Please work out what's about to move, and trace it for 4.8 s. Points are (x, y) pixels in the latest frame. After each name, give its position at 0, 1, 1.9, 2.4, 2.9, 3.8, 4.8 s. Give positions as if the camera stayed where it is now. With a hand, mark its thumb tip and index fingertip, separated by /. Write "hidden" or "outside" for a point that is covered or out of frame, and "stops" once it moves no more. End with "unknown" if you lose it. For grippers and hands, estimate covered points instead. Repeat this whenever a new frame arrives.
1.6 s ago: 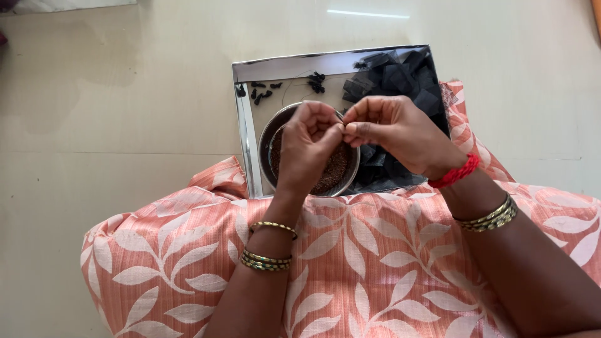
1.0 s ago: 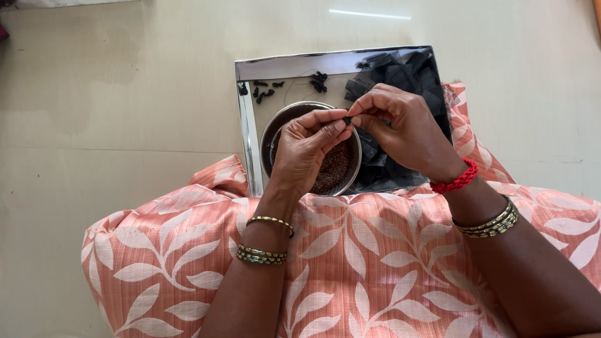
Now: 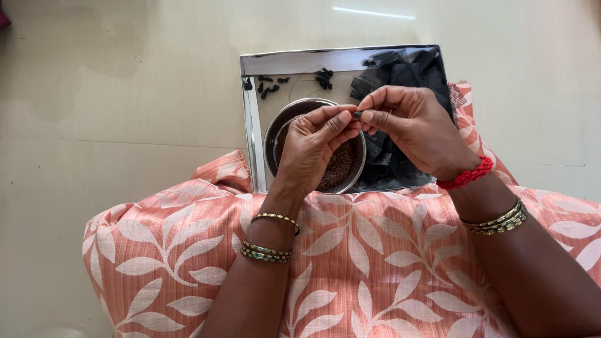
small twisted black fabric bundle: (357, 115) (363, 119) (361, 121) (350, 120) (336, 127) (281, 98) (291, 94)
left hand: (342, 114)/(354, 109) (357, 126)/(355, 105) (362, 128)/(358, 118) (358, 128)/(355, 105) (350, 119)/(350, 105) (273, 119)/(271, 110) (327, 147)/(331, 143)
right hand: (366, 114)/(359, 112) (366, 120)/(362, 117) (368, 124)/(369, 129) (369, 116)/(364, 125) (361, 117)/(356, 123) (301, 82)/(300, 79) (388, 148)/(383, 142)

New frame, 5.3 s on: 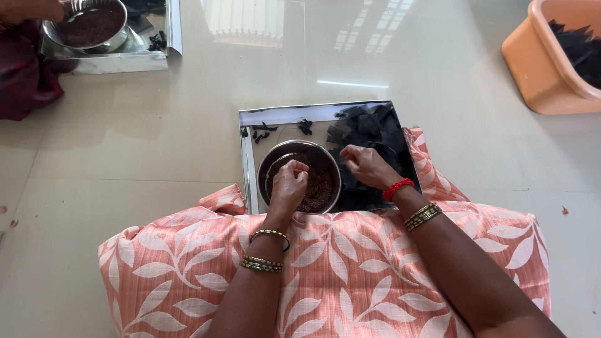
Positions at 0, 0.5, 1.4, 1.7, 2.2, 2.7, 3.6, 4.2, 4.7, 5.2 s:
sheer black fabric piece: (343, 160) (347, 158) (306, 155) (306, 157) (315, 168) (314, 166) (302, 159) (315, 166) stops
left hand: (303, 172)/(305, 170) (310, 164)/(308, 161) (299, 148)/(298, 146) (293, 151)/(297, 144) (309, 160)/(317, 158) (310, 161)/(318, 158) (290, 154)/(298, 150) (304, 160)/(311, 156) (308, 159)/(316, 156) (311, 163)/(317, 160)
right hand: (347, 160)/(343, 154) (351, 148)/(347, 147) (309, 199)/(313, 195) (311, 194)/(311, 192) (319, 163)/(319, 159) (320, 160)/(318, 157) (315, 191)/(317, 190) (322, 159)/(322, 158) (325, 157)/(326, 147) (323, 161)/(318, 160)

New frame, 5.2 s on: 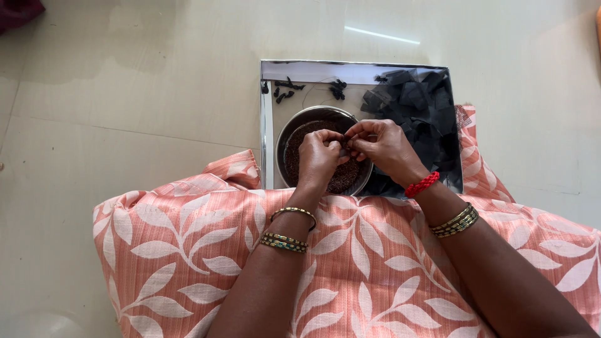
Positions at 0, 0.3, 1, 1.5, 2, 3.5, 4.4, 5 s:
sheer black fabric piece: (345, 146) (342, 147) (341, 141) (354, 137) (355, 133) (361, 132) (355, 133) (347, 138)
left hand: (337, 142)/(344, 139) (337, 142)/(342, 141) (333, 130)/(343, 129) (347, 134)/(353, 131) (350, 133)/(353, 130) (350, 131)/(355, 127) (349, 133)/(352, 126) (345, 132)/(343, 124)
right hand: (352, 140)/(346, 139) (348, 144)/(344, 139) (351, 143)/(347, 135) (362, 141)/(354, 135) (358, 141)/(351, 132) (370, 131)/(360, 124) (363, 134)/(356, 128) (353, 134)/(350, 131)

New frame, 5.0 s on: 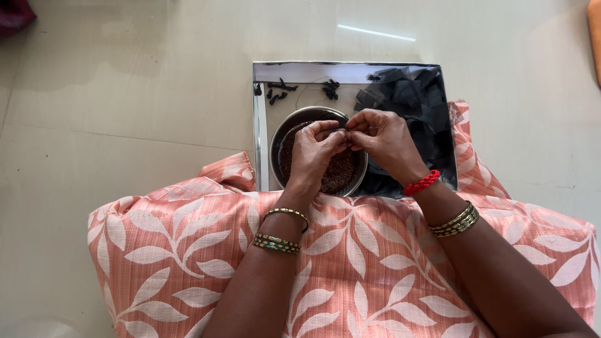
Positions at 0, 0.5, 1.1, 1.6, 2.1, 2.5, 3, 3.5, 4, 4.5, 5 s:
sheer black fabric piece: (344, 136) (342, 138) (326, 135) (326, 136) (339, 142) (338, 141) (340, 143) (341, 144) (343, 145) (401, 188) (440, 284)
left hand: (342, 131)/(340, 122) (336, 137)/(336, 122) (315, 129)/(319, 123) (314, 134)/(316, 127) (327, 139)/(331, 132) (330, 140)/(335, 135) (334, 142)/(336, 140) (336, 144)/(335, 143) (338, 134)/(348, 141) (385, 192)/(394, 178) (420, 283)/(430, 271)
right hand: (349, 132)/(347, 129) (351, 130)/(348, 130) (339, 166)/(337, 164) (343, 163)/(340, 163) (347, 134)/(346, 129) (345, 140)/(340, 134) (343, 140)/(339, 140) (346, 145)/(340, 142) (350, 149)/(349, 148) (413, 188)/(398, 189) (445, 288)/(433, 288)

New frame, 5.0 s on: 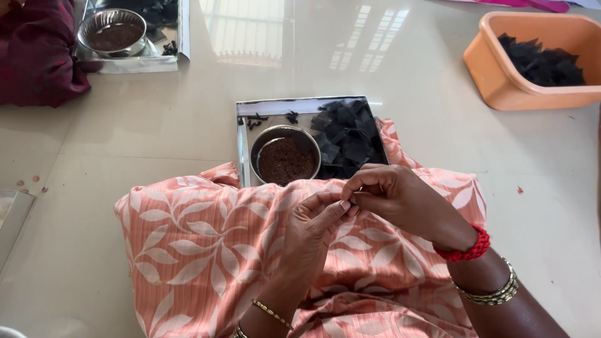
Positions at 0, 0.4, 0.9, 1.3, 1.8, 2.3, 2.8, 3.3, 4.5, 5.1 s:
sheer black fabric piece: (350, 201) (378, 255) (383, 259) (366, 252) (376, 251) (377, 233) (369, 232) (369, 218) (377, 227) (379, 237)
left hand: (339, 203)/(346, 197) (361, 250)/(364, 246) (370, 261)/(376, 253) (355, 245)/(358, 244) (368, 250)/(374, 246) (370, 240)/(373, 237) (361, 234)/(364, 231) (370, 227)/(366, 220) (383, 230)/(380, 215) (377, 240)/(377, 229)
right hand: (351, 200)/(345, 203) (384, 273)/(370, 254) (389, 262)/(386, 253) (372, 265)/(356, 243) (388, 258)/(385, 246) (383, 236)/(375, 222) (385, 244)/(368, 224) (376, 215)/(375, 228) (389, 224)/(387, 222) (402, 252)/(376, 229)

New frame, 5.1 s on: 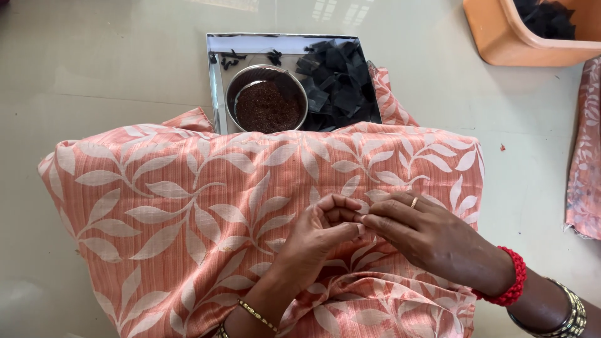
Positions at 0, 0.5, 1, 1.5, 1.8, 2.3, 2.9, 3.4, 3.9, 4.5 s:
sheer black fabric piece: (362, 223) (366, 222) (369, 221) (370, 217) (375, 221) (374, 221) (371, 224) (369, 225) (371, 226) (365, 222)
left hand: (360, 226)/(360, 210) (375, 223)/(374, 210) (362, 220)/(359, 205) (369, 224)/(370, 209) (372, 227)/(374, 213) (369, 227)/(374, 217) (366, 229)/(367, 218) (363, 230)/(363, 214) (365, 228)/(370, 221) (358, 224)/(362, 219)
right hand: (389, 242)/(362, 215) (384, 209)/(379, 221) (380, 236)/(363, 207) (382, 233)/(375, 208) (380, 237)/(377, 213) (385, 235)/(393, 223) (377, 240)/(378, 219) (372, 240)/(363, 209) (376, 239)/(378, 223) (374, 232)/(370, 218)

